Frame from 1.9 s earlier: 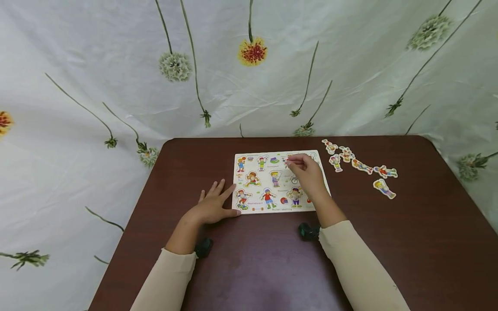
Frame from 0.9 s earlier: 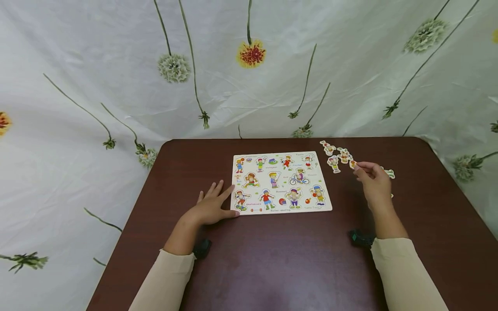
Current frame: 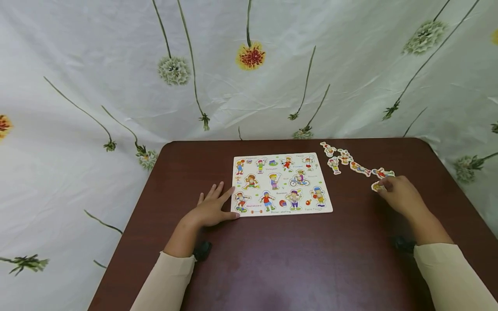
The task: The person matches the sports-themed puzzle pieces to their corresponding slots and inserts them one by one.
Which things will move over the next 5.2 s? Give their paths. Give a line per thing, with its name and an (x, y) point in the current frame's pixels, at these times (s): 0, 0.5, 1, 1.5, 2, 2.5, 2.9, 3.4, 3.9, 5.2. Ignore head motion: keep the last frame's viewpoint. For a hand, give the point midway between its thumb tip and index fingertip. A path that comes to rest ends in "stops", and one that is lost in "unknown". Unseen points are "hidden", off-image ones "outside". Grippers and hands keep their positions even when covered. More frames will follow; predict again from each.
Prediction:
puzzle piece of child in yellow and purple: (379, 187) (381, 190) (373, 185) (349, 179) (318, 177) (289, 177) (276, 179) stops
right hand: (368, 187) (370, 190) (362, 186) (338, 181) (307, 179) (278, 178) (266, 179) (263, 181) (263, 181) (300, 156)

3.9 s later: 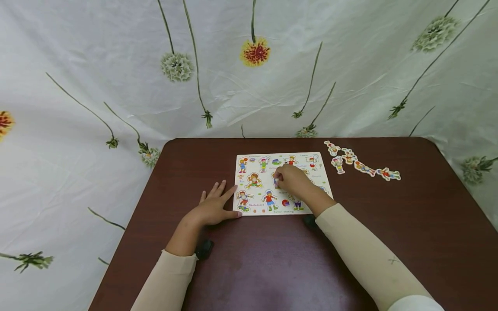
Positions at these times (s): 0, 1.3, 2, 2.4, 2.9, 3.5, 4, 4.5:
puzzle piece of pink-haired child in green: (338, 164) (338, 164) (338, 164) (336, 164) (335, 166) (320, 159) (291, 158) (273, 160)
right hand: (266, 180) (304, 155) (326, 155) (326, 163) (324, 164) (308, 160) (281, 159) (262, 161)

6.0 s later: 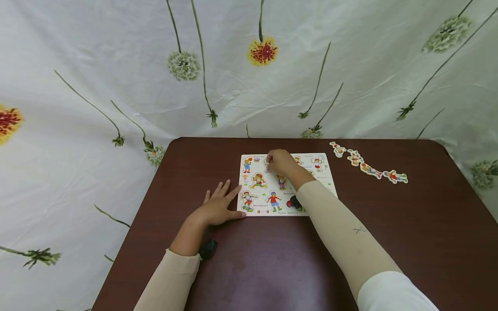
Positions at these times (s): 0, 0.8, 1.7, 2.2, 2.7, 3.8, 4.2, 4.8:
puzzle piece of basketball player in blue and orange: (371, 171) (371, 171) (371, 171) (371, 171) (371, 171) (366, 167) (346, 163) (310, 159)
right hand: (258, 164) (269, 149) (324, 153) (350, 163) (358, 169) (353, 167) (335, 164) (297, 161)

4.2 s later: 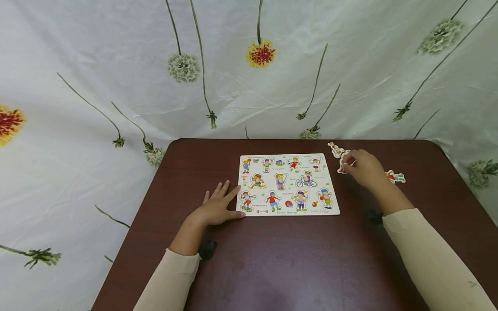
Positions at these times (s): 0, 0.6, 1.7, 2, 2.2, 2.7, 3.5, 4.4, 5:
puzzle piece of basketball player in blue and orange: (344, 163) (308, 159) (247, 162) stops
right hand: (332, 165) (295, 161) (238, 163) (235, 165) (235, 165) (235, 166) (241, 151) (294, 139) (338, 145)

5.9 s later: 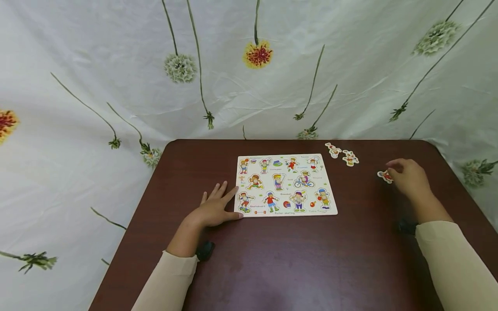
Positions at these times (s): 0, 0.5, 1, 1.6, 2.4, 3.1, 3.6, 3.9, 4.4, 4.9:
puzzle piece of skater in red shirt and blue trousers: (387, 176) (388, 177) (382, 174) (363, 173) (312, 180) (275, 194) (271, 199) stops
right hand: (377, 167) (381, 175) (374, 174) (352, 174) (301, 183) (265, 196) (261, 202) (261, 202) (261, 202) (261, 188)

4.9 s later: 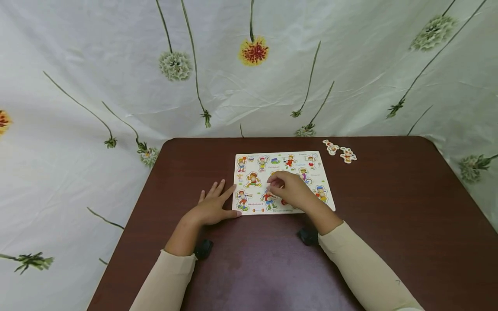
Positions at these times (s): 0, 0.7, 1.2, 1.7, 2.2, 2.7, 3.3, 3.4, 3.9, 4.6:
puzzle piece of soccer player in red: (348, 155) (348, 155) (348, 155) (348, 155) (348, 155) (345, 155) (346, 154) (346, 154) (339, 151) (304, 153)
right hand: (258, 186) (285, 159) (312, 144) (333, 141) (335, 150) (336, 156) (337, 155) (337, 153) (329, 151) (296, 151)

